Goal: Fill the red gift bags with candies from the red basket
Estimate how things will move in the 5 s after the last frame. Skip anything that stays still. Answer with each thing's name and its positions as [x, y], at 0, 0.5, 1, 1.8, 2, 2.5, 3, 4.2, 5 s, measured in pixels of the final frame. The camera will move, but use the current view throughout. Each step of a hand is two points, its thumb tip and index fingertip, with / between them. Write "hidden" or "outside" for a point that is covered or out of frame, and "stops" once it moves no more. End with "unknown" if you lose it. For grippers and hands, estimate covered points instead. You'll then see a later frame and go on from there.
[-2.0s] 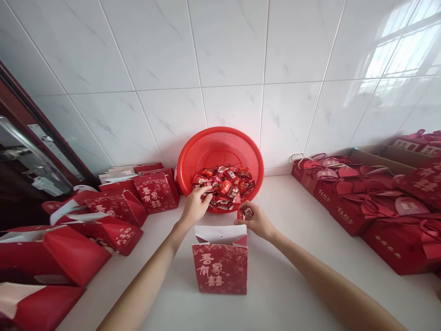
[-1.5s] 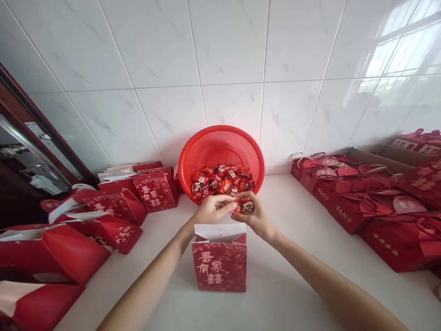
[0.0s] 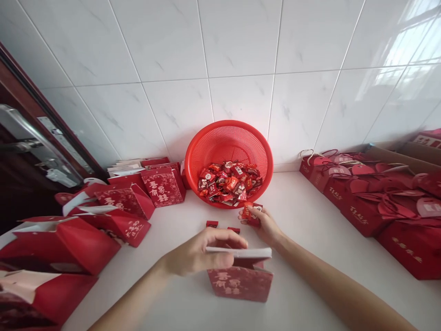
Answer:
red gift bag with floral print: [240, 276] [251, 275] stops
handful of wrapped candies: [249, 214] [250, 216] [252, 217] [251, 216] [250, 215] [251, 212] [251, 213] [247, 214] [242, 220]
dark red wrapped candy: [212, 224] [212, 224] [212, 189] [211, 152] [215, 151] hidden hidden hidden hidden
small brown and silver wrapped candy: hidden hidden hidden hidden hidden [238, 203] [238, 213] hidden hidden
left hand: [235, 259]/[247, 249] [212, 216]/[213, 208] [242, 243]/[240, 239] [217, 145]/[214, 142] [219, 149]/[215, 146] [241, 209]/[238, 193] [238, 222]/[234, 221] [237, 216]/[232, 200] [235, 210]/[231, 199]
right hand: [246, 205]/[243, 211] [246, 207]/[244, 214] [248, 207]/[246, 211] [248, 206]/[244, 211] [248, 206]/[244, 210] [251, 203]/[244, 206] [252, 202]/[246, 205] [247, 211]/[244, 207] [238, 218]/[239, 220]

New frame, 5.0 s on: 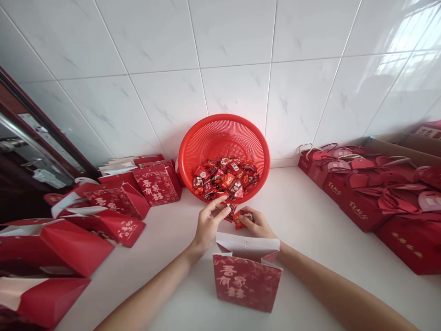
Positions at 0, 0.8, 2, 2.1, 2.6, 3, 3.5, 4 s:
handful of wrapped candies: [238, 218] [243, 211] [253, 208] [253, 208] [245, 214] stops
left hand: [231, 207]/[227, 197] [239, 209]/[232, 204] [236, 216]/[234, 202] [236, 215]/[234, 201] [235, 218]/[236, 203] [234, 219]/[240, 202] [229, 193]/[234, 190] [234, 188]/[236, 182]
right hand: [235, 216]/[236, 218] [251, 193]/[240, 196] [251, 202]/[249, 202] [250, 203]/[247, 203] [242, 213]/[238, 210] [241, 214]/[237, 213] [242, 211]/[238, 209] [242, 211]/[237, 209]

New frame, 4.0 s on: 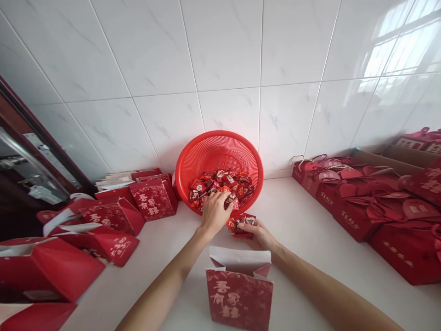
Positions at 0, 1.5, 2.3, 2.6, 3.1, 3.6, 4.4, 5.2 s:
red gift bag with floral print: [240, 293] [240, 293] [247, 297] [246, 300] [247, 298] [248, 295] [248, 293] [245, 278]
handful of wrapped candies: [242, 225] [267, 216] [254, 243] [261, 261] [259, 251] [282, 228] [260, 242] hidden
left hand: [230, 201]/[232, 194] [227, 261]/[231, 271] [237, 294]/[241, 244] [238, 298]/[242, 246] [238, 298]/[244, 244] [237, 300]/[240, 248] [237, 298]/[240, 248] [235, 250]/[238, 244]
right hand: [237, 224]/[233, 222] [260, 220]/[259, 218] [247, 256]/[241, 250] [248, 279]/[235, 270] [246, 264]/[240, 247] [258, 239]/[272, 229] [246, 246]/[254, 236] [259, 245]/[262, 227]

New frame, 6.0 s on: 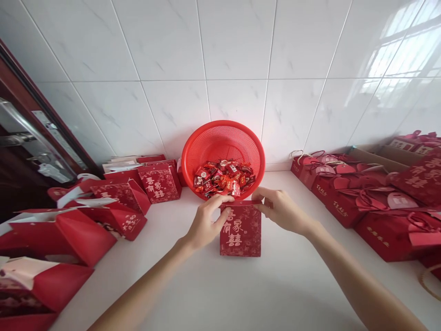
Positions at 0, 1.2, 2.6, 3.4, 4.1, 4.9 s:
left hand: [228, 207]/[234, 201] [231, 207]/[229, 217] [231, 213]/[232, 220] [231, 216]/[232, 221] [227, 210]/[214, 225] [226, 212]/[227, 223]
right hand: [260, 205]/[255, 207] [247, 207]/[251, 214] [250, 202]/[256, 212] [249, 204]/[253, 214] [248, 208]/[252, 213] [246, 210]/[256, 214]

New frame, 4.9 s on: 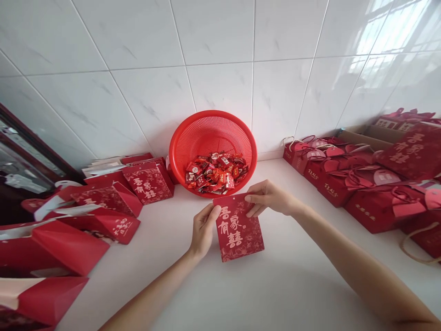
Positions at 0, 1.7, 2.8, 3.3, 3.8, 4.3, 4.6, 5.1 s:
red gift bag with floral print: [238, 227] [420, 140] [381, 155] stops
red gift bag with floral print: [148, 181] [148, 181] [148, 181] [148, 181] [150, 184] [161, 191] [200, 215] [220, 221]
left hand: [220, 206]/[222, 216] [227, 211]/[232, 208] [232, 217]/[236, 217] [204, 194]/[208, 196] [151, 160]/[153, 161] [141, 172]/[142, 177] [182, 198]/[186, 199] [209, 194]/[215, 193]
right hand: [239, 202]/[250, 204] [434, 123]/[426, 123] [260, 254]/[260, 258] unknown

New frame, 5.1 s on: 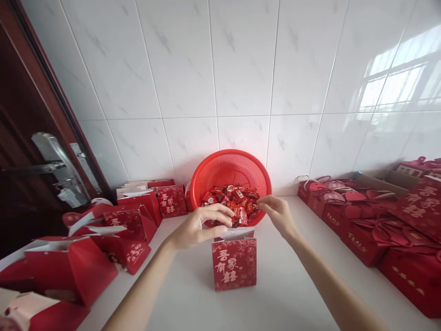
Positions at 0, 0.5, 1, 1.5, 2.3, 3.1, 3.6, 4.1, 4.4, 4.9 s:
pink and red wrapped candy: hidden hidden hidden hidden [209, 203] [209, 204] [208, 204] [205, 205] [230, 210] [243, 222]
left hand: [228, 229]/[233, 228] [216, 216]/[217, 212] [216, 221]/[219, 211] [214, 217]/[217, 212] [208, 204]/[210, 203] [208, 205]/[208, 204] [209, 205]/[208, 204] [210, 204]/[208, 204] [229, 211]/[232, 209] [216, 241]/[211, 244]
right hand: [260, 203]/[257, 204] [240, 238]/[245, 242] [244, 242]/[250, 246] [242, 242]/[246, 247] [242, 242]/[246, 247] [241, 238]/[242, 242] [240, 236]/[243, 242] [244, 228]/[247, 238] [242, 213]/[239, 206] [241, 221]/[246, 229]

